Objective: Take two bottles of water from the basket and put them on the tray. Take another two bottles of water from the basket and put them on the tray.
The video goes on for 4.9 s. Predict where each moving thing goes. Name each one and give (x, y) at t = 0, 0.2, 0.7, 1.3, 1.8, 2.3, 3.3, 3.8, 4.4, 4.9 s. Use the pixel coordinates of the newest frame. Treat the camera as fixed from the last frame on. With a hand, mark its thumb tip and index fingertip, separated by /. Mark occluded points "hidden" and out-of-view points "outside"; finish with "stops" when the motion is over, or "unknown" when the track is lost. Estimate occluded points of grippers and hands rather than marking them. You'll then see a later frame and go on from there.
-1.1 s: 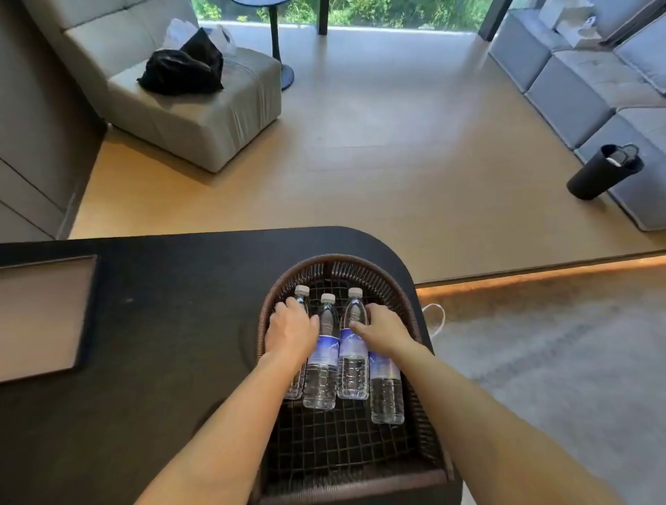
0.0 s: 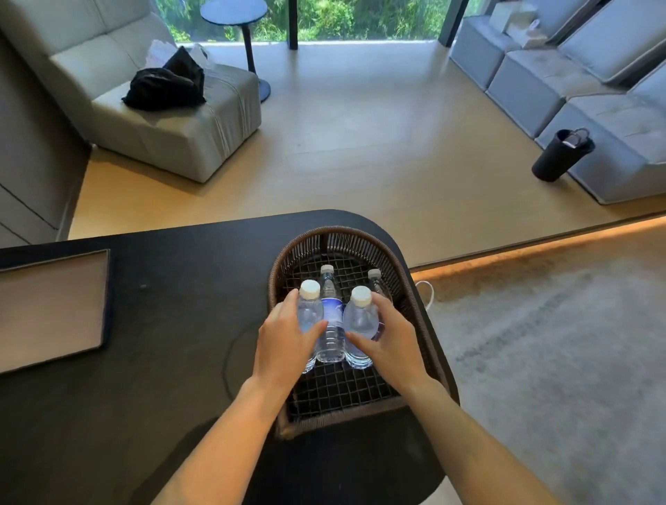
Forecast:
clear water bottle with blue label: (308, 326) (294, 339) (111, 453) outside outside outside outside stops
clear water bottle with blue label: (360, 328) (356, 338) (183, 449) outside outside outside outside stops
left hand: (329, 322)/(304, 290) (315, 346)/(283, 306) (112, 477)/(64, 420) outside outside outside outside outside (176, 431)/(177, 418) (326, 316)/(317, 315)
right hand: (344, 334)/(361, 293) (336, 354)/(361, 305) (139, 485)/(155, 417) outside outside outside outside outside/(25, 326) (249, 429)/(271, 422) (364, 327)/(374, 325)

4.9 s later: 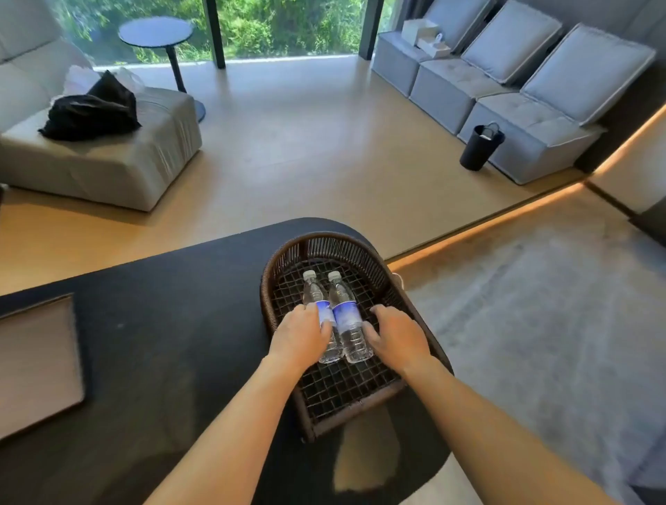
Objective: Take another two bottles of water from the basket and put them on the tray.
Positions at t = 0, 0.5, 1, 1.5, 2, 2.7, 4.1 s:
clear water bottle with blue label: (322, 315) (320, 320) (325, 320) (327, 339) outside outside outside
clear water bottle with blue label: (348, 317) (347, 319) (354, 317) (366, 338) (256, 480) outside outside
left hand: (326, 317)/(316, 319) (327, 292)/(304, 288) (336, 301)/(319, 289) (350, 339)/(328, 302) outside/(152, 467) outside outside
right hand: (364, 320)/(371, 318) (333, 301)/(347, 296) (343, 306)/(356, 291) (354, 343)/(374, 309) (235, 490)/(267, 419) outside outside

